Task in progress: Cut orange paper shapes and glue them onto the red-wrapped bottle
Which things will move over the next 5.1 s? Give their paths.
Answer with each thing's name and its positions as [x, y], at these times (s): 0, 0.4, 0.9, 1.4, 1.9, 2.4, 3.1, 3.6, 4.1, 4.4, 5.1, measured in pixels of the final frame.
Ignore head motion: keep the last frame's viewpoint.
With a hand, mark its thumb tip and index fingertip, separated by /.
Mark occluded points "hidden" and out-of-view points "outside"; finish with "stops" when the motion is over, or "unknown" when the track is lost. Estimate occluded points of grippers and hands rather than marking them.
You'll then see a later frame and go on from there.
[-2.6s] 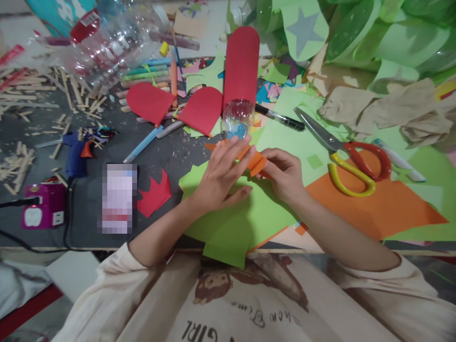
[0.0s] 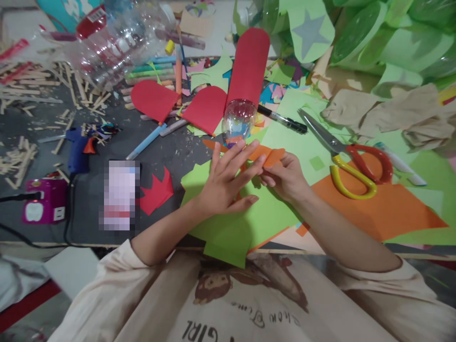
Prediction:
folded orange paper cutout: [266, 157] [272, 159] [269, 168] [269, 176] [271, 175] [273, 168] [300, 136] [293, 126] [254, 170] [251, 166] [247, 163]
red-wrapped plastic bottle: [245, 87] [245, 87] [245, 87] [245, 87] [245, 87] [245, 87] [243, 90] [248, 107] [250, 152] [250, 152] [251, 147]
blue hot glue gun: [81, 144] [81, 144] [81, 144] [81, 144] [81, 144] [81, 144] [81, 144] [81, 144] [81, 144] [81, 144] [49, 129]
left hand: [257, 203]/[269, 158] [256, 204]/[268, 158] [262, 210]/[267, 154] [262, 213]/[274, 159] [262, 214]/[277, 159] [265, 217]/[274, 158] [230, 156]/[235, 143] [237, 168]/[247, 170] [241, 221]/[251, 221] [193, 177]/[198, 175] [80, 126]/[65, 133]
right hand: [264, 163]/[262, 168] [264, 163]/[261, 166] [257, 166]/[259, 171] [255, 173]/[255, 172] [265, 165]/[264, 170] [261, 161]/[262, 165] [287, 135]/[286, 130] [291, 130]/[292, 119] [257, 191]/[237, 188] [249, 197]/[234, 192] [245, 193]/[233, 190]

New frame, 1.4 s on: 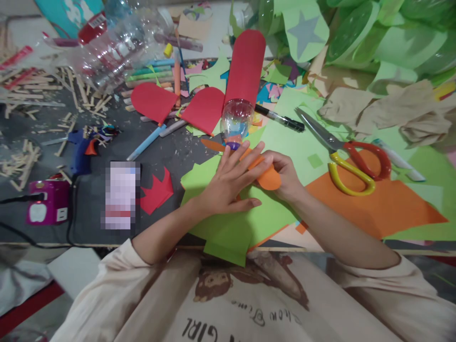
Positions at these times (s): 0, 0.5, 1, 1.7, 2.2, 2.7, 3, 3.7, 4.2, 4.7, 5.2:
folded orange paper cutout: [266, 174] [268, 173] [270, 166] [297, 134] [289, 125] [251, 168] [248, 164] stops
red-wrapped plastic bottle: [242, 88] [242, 88] [242, 88] [240, 90] [245, 106] [247, 149] [247, 149] [248, 145] stops
blue hot glue gun: [83, 146] [83, 146] [83, 146] [83, 146] [83, 146] [83, 146] [83, 146] [51, 131] [187, 73] [198, 73] [181, 74]
left hand: [260, 210]/[271, 157] [260, 211]/[274, 157] [264, 214]/[271, 156] [228, 155]/[233, 142] [235, 167]/[245, 169] [240, 219]/[250, 219] [192, 176]/[197, 174] [81, 128]/[67, 135] [194, 116]/[164, 71] [193, 114]/[172, 63] [182, 125]/[151, 65]
right hand: [252, 170]/[253, 170] [262, 163]/[261, 168] [258, 159]/[260, 163] [284, 134]/[283, 128] [288, 128]/[289, 117] [255, 189]/[235, 185] [247, 194]/[232, 190] [244, 191]/[231, 188] stops

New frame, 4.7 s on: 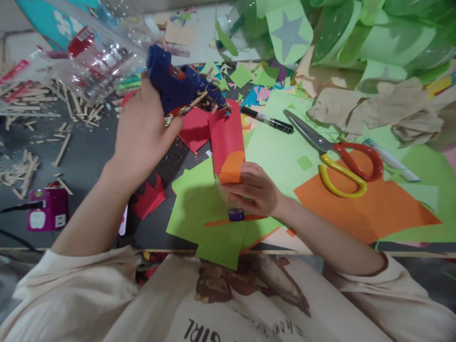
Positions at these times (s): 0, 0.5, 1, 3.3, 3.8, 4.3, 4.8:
folded orange paper cutout: [232, 168] [232, 168] [232, 168] [233, 169] [257, 151] [263, 106] [243, 119]
blue hot glue gun: [180, 84] [164, 84] [152, 85] [81, 142] [73, 148] stops
left hand: [181, 121]/[156, 74] [171, 132]/[138, 76] [176, 133]/[136, 80] [107, 152]/[70, 131] [236, 176]/[240, 161] [235, 185]/[243, 164] [233, 92]/[223, 115]
right hand: [230, 198]/[220, 194] [231, 198]/[219, 193] [229, 197]/[220, 193] [230, 197]/[216, 194] [258, 159]/[250, 161] [265, 91]/[266, 110] [238, 113]/[231, 103]

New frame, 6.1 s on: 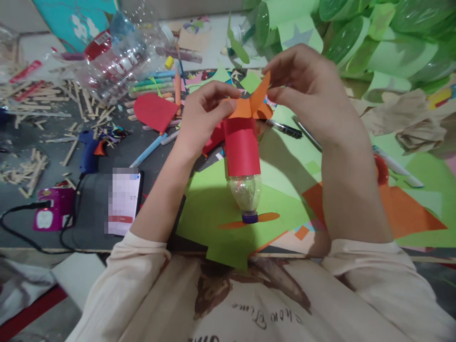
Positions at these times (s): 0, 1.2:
folded orange paper cutout: [251, 105] [236, 106]
left hand: [242, 99]/[237, 99] [219, 107]/[218, 105]
right hand: [267, 98]/[266, 82] [249, 107]/[254, 101]

